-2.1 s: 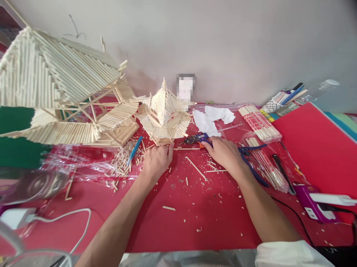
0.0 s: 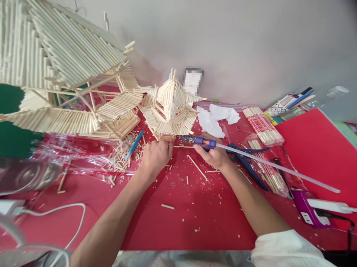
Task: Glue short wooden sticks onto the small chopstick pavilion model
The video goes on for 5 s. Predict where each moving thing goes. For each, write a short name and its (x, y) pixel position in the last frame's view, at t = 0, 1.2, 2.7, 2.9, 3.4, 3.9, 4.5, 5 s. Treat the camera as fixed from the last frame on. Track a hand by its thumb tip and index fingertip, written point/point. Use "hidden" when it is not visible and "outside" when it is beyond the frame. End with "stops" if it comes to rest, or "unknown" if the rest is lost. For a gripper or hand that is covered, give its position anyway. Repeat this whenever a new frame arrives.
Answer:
blue hot glue gun: (201, 142) (202, 141) (201, 142) (201, 142) (197, 145) (193, 145) stops
right hand: (194, 144)/(201, 148) (194, 144)/(202, 148) (193, 144)/(201, 147) (193, 144)/(200, 147) (189, 146)/(194, 149) (185, 147)/(190, 146) stops

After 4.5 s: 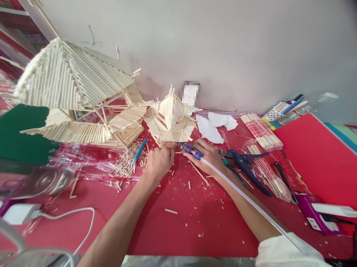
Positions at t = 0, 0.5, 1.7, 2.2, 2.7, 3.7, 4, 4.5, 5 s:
blue hot glue gun: (192, 151) (192, 151) (196, 154) (217, 154) (219, 149) (213, 143) stops
left hand: (171, 148)/(166, 157) (171, 148)/(167, 158) (173, 148)/(168, 159) (169, 167)/(163, 172) (151, 158)/(148, 162) (150, 157)/(149, 157) (150, 157)/(149, 157) (152, 155)/(151, 154) (153, 151)/(156, 141)
right hand: (185, 153)/(190, 152) (185, 153)/(190, 153) (189, 157)/(194, 156) (211, 160)/(210, 164) (210, 160)/(213, 160) (187, 156)/(184, 147) (176, 150)/(173, 140) (175, 146)/(174, 140) (176, 147)/(172, 140)

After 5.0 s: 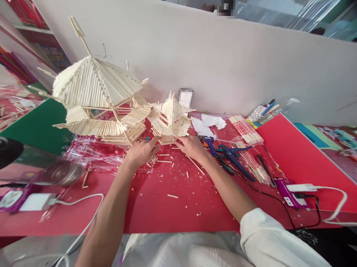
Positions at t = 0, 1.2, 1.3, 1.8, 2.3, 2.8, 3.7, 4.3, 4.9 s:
left hand: (157, 146)/(158, 138) (159, 145)/(161, 136) (159, 145)/(161, 136) (159, 143)/(159, 133) (154, 141)/(154, 138) (153, 145)/(150, 146) (154, 146)/(153, 147) (159, 160)/(154, 162) (159, 154)/(157, 154)
right hand: (175, 143)/(172, 137) (177, 144)/(172, 139) (180, 146)/(174, 141) (203, 141)/(203, 141) (196, 145)/(205, 149) (192, 145)/(189, 147) (175, 143)/(174, 139) (193, 157)/(196, 157) (191, 162)/(195, 163)

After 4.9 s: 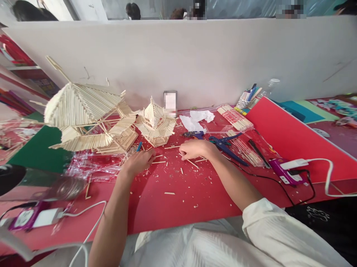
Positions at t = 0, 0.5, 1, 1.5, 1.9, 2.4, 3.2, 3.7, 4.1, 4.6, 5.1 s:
short wooden stick: (158, 156) (160, 156) (158, 152) (163, 141) (164, 140) (161, 145) (163, 140) (162, 141) (161, 144) (162, 153) (151, 149)
left hand: (153, 157)/(152, 157) (154, 157)/(153, 158) (154, 154)/(154, 156) (149, 156)/(143, 163) (149, 153)/(149, 155) (163, 153)/(164, 147) (151, 153)/(146, 161) (151, 153)/(147, 162) (152, 155)/(150, 159) (165, 155)/(162, 159) (148, 152)/(150, 152)
right hand: (184, 159)/(188, 159) (166, 155)/(166, 157) (163, 151)/(161, 153) (167, 142)/(164, 142) (169, 141)/(167, 142) (167, 145)/(165, 146) (166, 141)/(164, 141) (165, 142)/(162, 142) (165, 144)/(164, 146) (166, 157)/(169, 161) (171, 152)/(169, 153)

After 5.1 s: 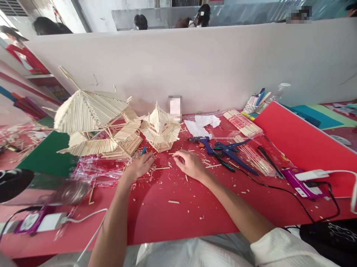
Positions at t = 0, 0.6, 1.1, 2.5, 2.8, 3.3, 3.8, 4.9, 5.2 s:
green-handled cutting pliers: (220, 158) (220, 158) (220, 158) (220, 158) (220, 158) (220, 158) (220, 158) (218, 153) (218, 149)
left hand: (152, 158)/(154, 157) (146, 157)/(153, 151) (149, 157)/(155, 149) (150, 157)/(155, 149) (150, 157)/(156, 149) (149, 156)/(154, 148) stops
right hand: (176, 158)/(173, 159) (178, 157)/(177, 159) (178, 158)/(176, 160) (178, 159)/(175, 161) (178, 159)/(176, 161) (194, 145)/(192, 146) (225, 154)/(226, 144) (218, 155)/(214, 145) (216, 151)/(215, 147)

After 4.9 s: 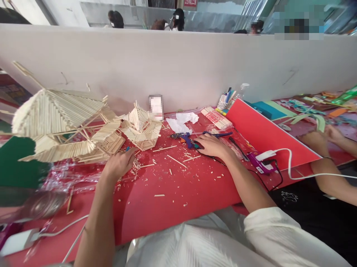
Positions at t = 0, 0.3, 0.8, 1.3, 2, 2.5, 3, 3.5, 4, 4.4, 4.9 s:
green-handled cutting pliers: (198, 147) (197, 143) (204, 142) (195, 154) (153, 167) (156, 174) (150, 177) (156, 155) (161, 151) stops
left hand: (132, 155)/(136, 149) (132, 155)/(136, 149) (133, 155)/(136, 149) (137, 153)/(142, 151) (153, 169)/(148, 172) (154, 176)/(145, 181) (148, 177)/(143, 180) (136, 158)/(135, 159) (144, 161)/(144, 163) stops
right hand: (198, 148)/(194, 140) (196, 145)/(195, 142) (197, 130)/(196, 131) (193, 148)/(185, 150) (155, 173)/(154, 165) (162, 187)/(161, 183) (161, 180)/(143, 193) (161, 160)/(166, 156) (165, 155)/(171, 151) stops

